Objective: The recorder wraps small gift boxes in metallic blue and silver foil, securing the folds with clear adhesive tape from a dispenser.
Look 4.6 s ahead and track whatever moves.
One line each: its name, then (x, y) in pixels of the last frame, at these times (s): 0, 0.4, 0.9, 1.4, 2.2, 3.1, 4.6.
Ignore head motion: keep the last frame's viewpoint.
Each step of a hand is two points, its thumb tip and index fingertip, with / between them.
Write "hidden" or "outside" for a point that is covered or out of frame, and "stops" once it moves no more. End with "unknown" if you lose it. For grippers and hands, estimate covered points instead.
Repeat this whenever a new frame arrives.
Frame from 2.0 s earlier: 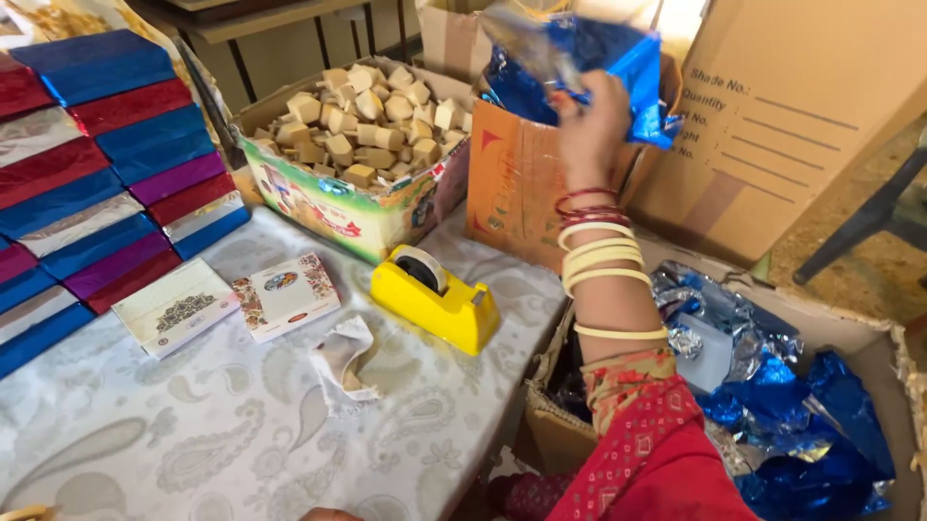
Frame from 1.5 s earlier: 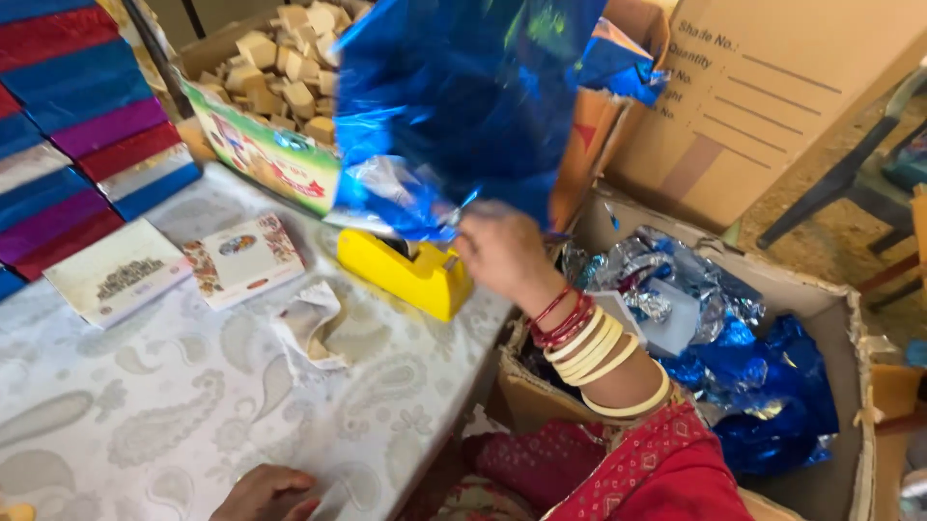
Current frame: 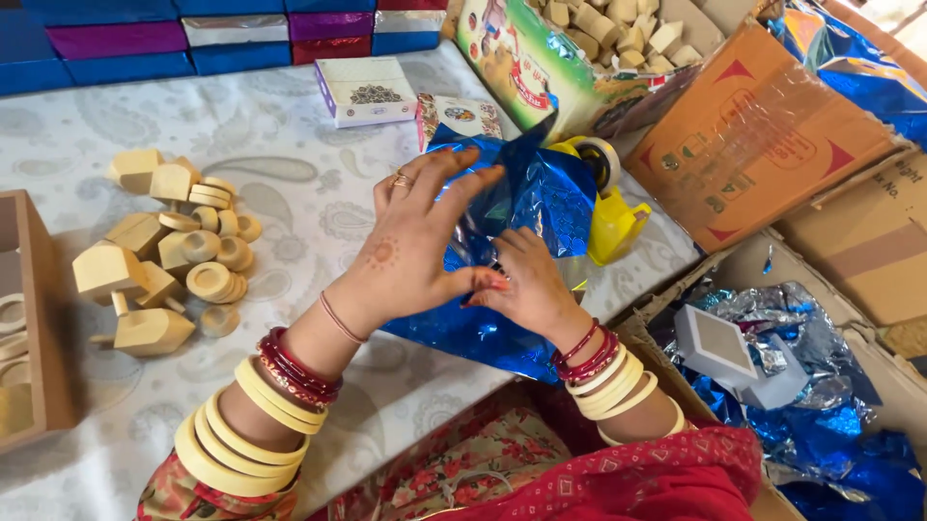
blue and silver foil wrapping sheet: (507, 181) (468, 167) (410, 88) (429, 156) (472, 212) (397, 231) (384, 244)
blue foil sheet: (485, 282) (473, 288) (481, 260) (765, 347) (770, 359) hidden hidden
blue foil sheet: hidden hidden hidden hidden (576, 227) (755, 359) (662, 271)
small floral-patterned gift box: (458, 120) (458, 120) (458, 120) (458, 120) (458, 120) (458, 120) (441, 108)
left hand: (500, 287)/(502, 185) (406, 220)/(415, 215) (343, 146)/(322, 138) (393, 179)/(357, 189) (430, 204)/(424, 211) (315, 202)/(287, 188) (392, 286)/(399, 228)
right hand: (466, 303)/(494, 260) (544, 257)/(565, 237) (567, 257)/(582, 239) (864, 383)/(886, 354) (609, 259)/(628, 243) (812, 350)/(873, 321) (462, 113)/(482, 88)

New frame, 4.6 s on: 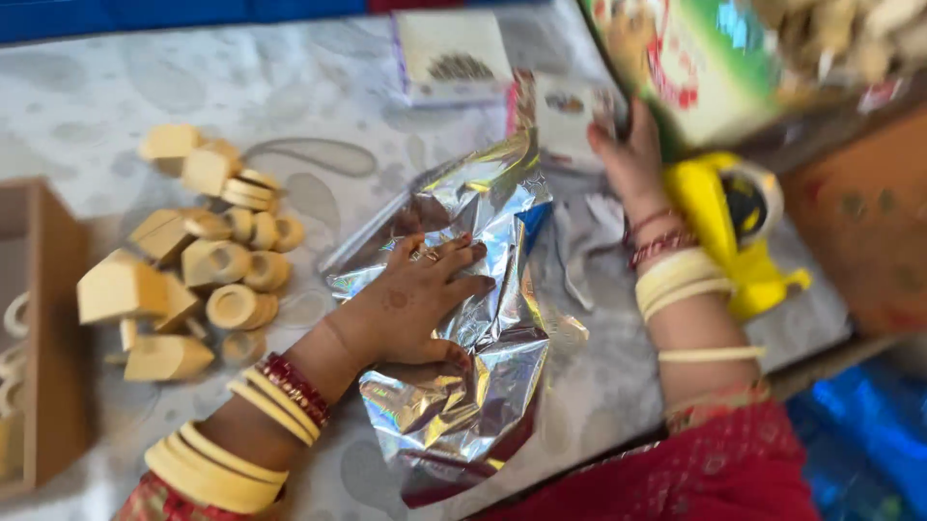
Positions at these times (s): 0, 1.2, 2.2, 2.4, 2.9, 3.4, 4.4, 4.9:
blue and silver foil wrapping sheet: (463, 304) (470, 323) (435, 356) (434, 353) (447, 391) (449, 398) (457, 351) (440, 348)
small floral-patterned gift box: (568, 120) (536, 155) (444, 265) (451, 268) (451, 317) (468, 349) (446, 316) (446, 316)
left hand: (464, 361)/(485, 285) (459, 338)/(459, 222) (428, 348)/(429, 235) (437, 342)/(422, 229) (439, 322)/(428, 248) (445, 323)/(467, 288) (383, 420)/(380, 391) (373, 412)/(349, 418)
right hand: (593, 128)/(626, 96) (593, 177)/(591, 125) (541, 430)/(500, 364) (531, 359)/(506, 332) (529, 329)/(511, 312) (614, 431)/(568, 428) (573, 335)/(559, 307) (582, 302)/(565, 284)

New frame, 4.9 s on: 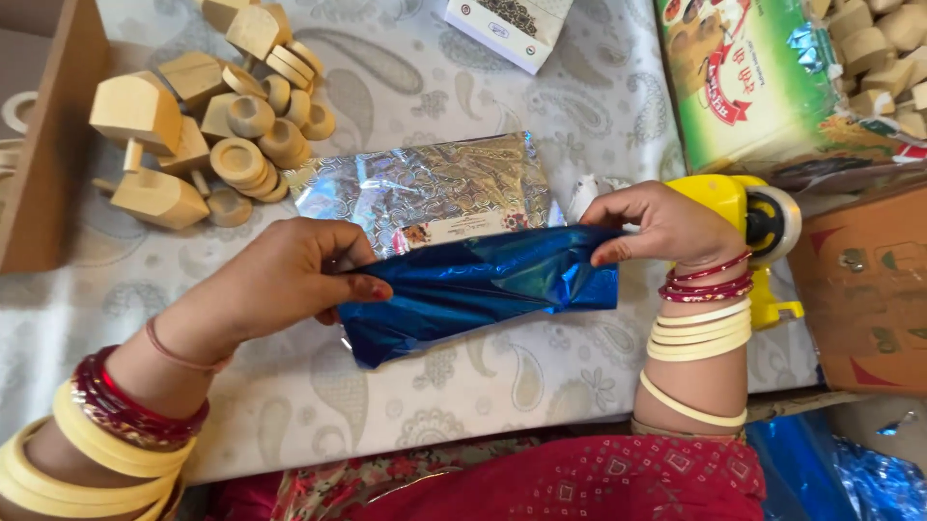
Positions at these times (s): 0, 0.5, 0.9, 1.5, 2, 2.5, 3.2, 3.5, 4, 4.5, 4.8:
blue and silver foil wrapping sheet: (456, 260) (456, 260) (439, 260) (473, 267) (481, 271) (474, 273) (472, 295) (478, 292) (467, 287) (471, 296) (468, 298)
small floral-patterned gift box: (461, 232) hidden hidden hidden hidden (473, 246) (463, 294) (474, 296) (457, 277) (484, 286) (486, 287)
left hand: (383, 294)/(357, 294) (383, 292)/(349, 300) (381, 277)/(346, 293) (459, 311)/(471, 259) (468, 301)/(463, 236) (453, 254)/(450, 245) (467, 273)/(442, 273) (487, 345)/(460, 255) (407, 302)/(402, 262) (472, 312)/(452, 285) (470, 310)/(458, 274)
right hand: (597, 262)/(586, 241) (575, 196)/(564, 175) (529, 223)/(512, 201) (496, 293)/(488, 232) (499, 301)/(488, 202) (499, 277)/(501, 252) (503, 303)/(506, 274) (507, 303)/(507, 278) (506, 300)/(506, 278) (504, 304)/(497, 274) (502, 234)/(503, 194)

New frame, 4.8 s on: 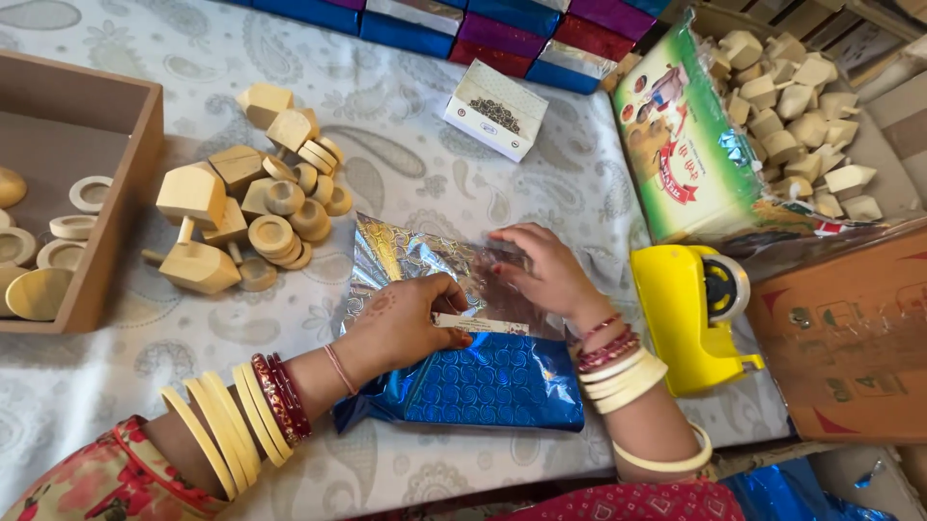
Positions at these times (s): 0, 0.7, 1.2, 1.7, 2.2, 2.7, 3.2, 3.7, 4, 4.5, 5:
blue and silver foil wrapping sheet: (466, 333) (468, 308) (473, 337) (473, 333) (467, 312) (454, 313) (462, 295) (439, 283) (447, 284) (453, 283) (457, 280)
left hand: (469, 342)/(457, 311) (465, 312)/(456, 235) (467, 292)/(498, 286) (421, 335)/(414, 338) (409, 297)/(427, 277) (366, 358)/(379, 340) (466, 362)/(471, 307) (463, 348)/(465, 284) (469, 359)/(477, 292) (464, 345)/(473, 293) (470, 337)/(476, 288)
right hand: (494, 276)/(492, 242) (515, 296)/(527, 289) (501, 371)/(507, 347) (502, 399)/(499, 337) (503, 374)/(497, 312) (507, 364)/(491, 316) (511, 342)/(495, 308) (510, 322)/(501, 269) (522, 324)/(514, 280) (654, 275)/(670, 272) (776, 297)/(777, 320)

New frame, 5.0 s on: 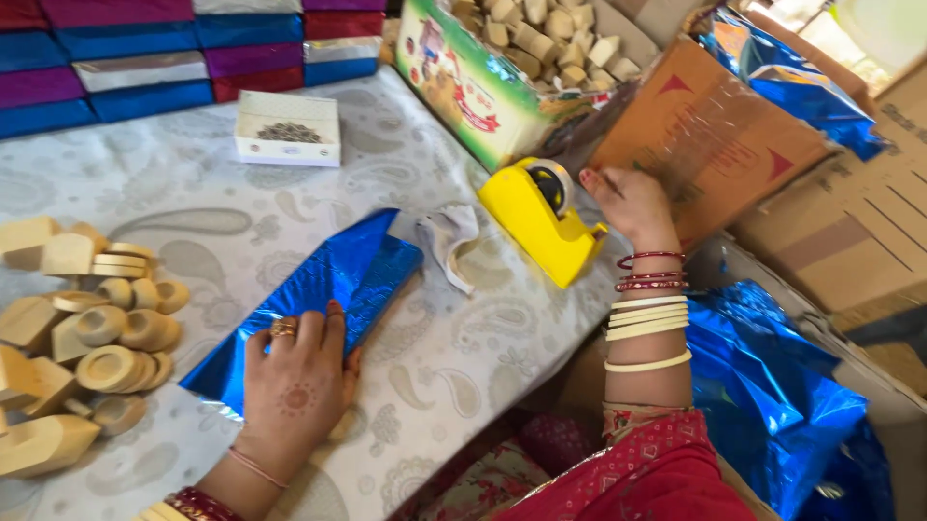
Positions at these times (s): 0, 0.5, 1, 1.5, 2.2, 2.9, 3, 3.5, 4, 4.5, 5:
blue and silver foil wrapping sheet: (311, 311) (312, 303) (309, 301) (309, 300) (304, 316) (301, 305) (301, 306) (308, 304) (340, 288) (319, 295) (324, 272)
piece of clear adhesive tape: (577, 177) (583, 208) (592, 219) (606, 233) (588, 235) (337, 260) (341, 261) hidden hidden hidden hidden
left hand: (355, 353)/(334, 307) (350, 347)/(330, 303) (350, 345)/(329, 303) (350, 343)/(325, 300) (358, 357)/(336, 318) (339, 355)/(334, 326) (340, 352)/(335, 323) (374, 358)/(347, 301) (282, 332)/(317, 284) (301, 307)/(261, 287) (309, 302)/(233, 253)
right hand: (585, 172)/(598, 189) (591, 217)/(589, 216) (603, 216)/(615, 197) (609, 238)/(624, 225) (568, 252)/(583, 232) (353, 285)/(328, 249) (357, 283)/(337, 244) (387, 256)/(377, 211) (365, 275)/(365, 244) (343, 274)/(376, 267) (357, 275)/(337, 205)

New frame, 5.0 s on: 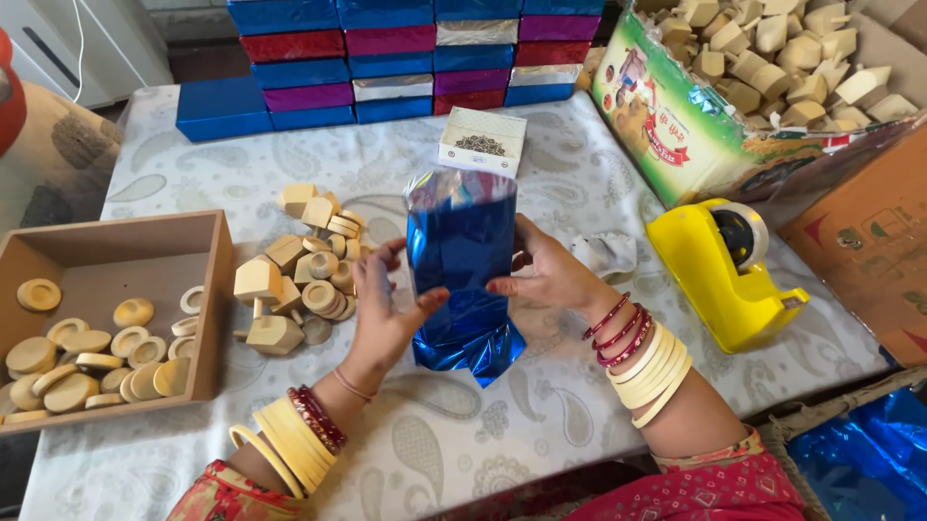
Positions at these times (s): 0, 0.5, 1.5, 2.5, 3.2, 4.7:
blue and silver foil wrapping sheet: (463, 275) (451, 281) (457, 286) (433, 306) (442, 292) (436, 307)
left hand: (445, 297)/(401, 244) (466, 285)/(410, 230) (459, 284)/(418, 242) (427, 305)/(375, 217) (443, 287)/(377, 230) (410, 315)/(367, 278)
right hand: (488, 285)/(489, 221) (482, 268)/(470, 236) (469, 289)/(478, 205) (459, 306)/(451, 261) (466, 274)/(462, 225) (467, 288)/(456, 257)

